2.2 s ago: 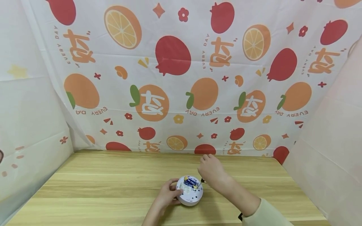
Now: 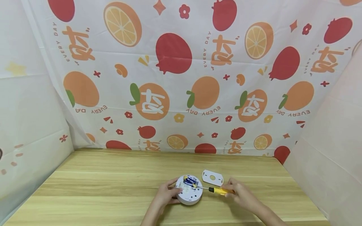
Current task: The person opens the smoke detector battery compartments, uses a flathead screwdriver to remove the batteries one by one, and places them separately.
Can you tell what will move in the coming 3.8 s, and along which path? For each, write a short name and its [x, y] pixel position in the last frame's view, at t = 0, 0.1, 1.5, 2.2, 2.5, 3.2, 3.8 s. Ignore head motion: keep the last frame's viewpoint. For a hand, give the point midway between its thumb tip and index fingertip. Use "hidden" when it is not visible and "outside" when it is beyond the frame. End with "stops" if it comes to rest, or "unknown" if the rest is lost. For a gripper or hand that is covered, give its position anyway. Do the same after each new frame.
yellow-handled flathead screwdriver: [215, 190] [215, 191] [218, 192] [222, 185] [225, 178] [237, 169] [241, 169]
right hand: [213, 193] [213, 193] [214, 194] [219, 188] [222, 182] [233, 173] [239, 174]

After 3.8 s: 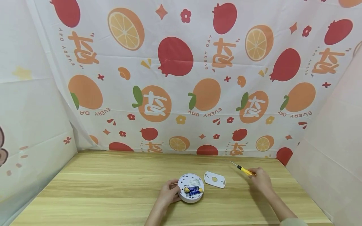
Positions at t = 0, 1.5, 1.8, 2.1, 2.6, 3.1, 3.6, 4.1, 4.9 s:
yellow-handled flathead screwdriver: [243, 170] [249, 175] stops
right hand: [241, 175] [245, 180] [244, 180] [245, 179] [239, 171] [221, 172] [205, 179] [193, 189] [189, 194]

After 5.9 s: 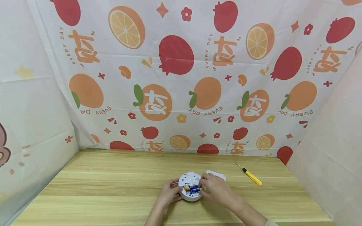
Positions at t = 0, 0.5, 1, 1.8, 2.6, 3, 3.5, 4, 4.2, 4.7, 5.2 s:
blue and gold battery: [196, 190] [200, 185] [207, 178] [221, 170] [240, 173] [241, 176] [241, 178] stops
right hand: [190, 192] [194, 186] [200, 181] [215, 173] [234, 176] [236, 179] [235, 182] [235, 182] [235, 182] [232, 178] [222, 177]

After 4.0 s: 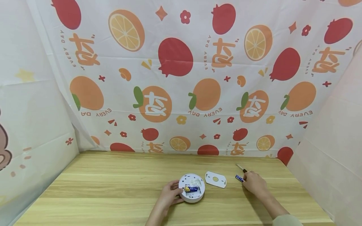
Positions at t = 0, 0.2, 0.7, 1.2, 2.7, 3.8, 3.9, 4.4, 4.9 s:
blue and gold battery: [192, 190] [192, 190] [192, 190] [192, 190] [192, 189] [191, 188] [191, 188] [196, 185] [200, 187]
right hand: [236, 183] [235, 183] [232, 179] [222, 178] [184, 190] [178, 191] [178, 190] [184, 188] [193, 188]

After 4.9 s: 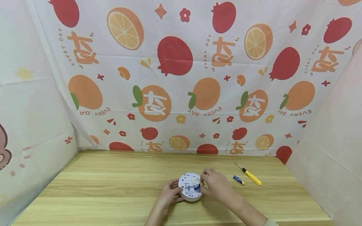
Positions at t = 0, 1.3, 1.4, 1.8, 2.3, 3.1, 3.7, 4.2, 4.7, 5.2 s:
blue and gold battery: [199, 186] [207, 181] [210, 179] [222, 175] [231, 177] [236, 182] [235, 184] [235, 184] hidden hidden
right hand: [192, 187] [202, 182] [204, 181] [217, 178] [227, 180] [233, 185] [233, 189] [231, 186] [215, 179] [205, 180]

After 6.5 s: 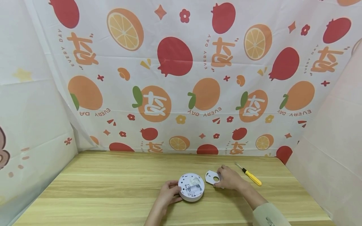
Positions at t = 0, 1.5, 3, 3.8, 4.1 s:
white oval cover plate: [215, 179] [214, 176] [206, 178] [199, 180] [198, 180]
right hand: [206, 182] [204, 179] [197, 182] [190, 184] [188, 185]

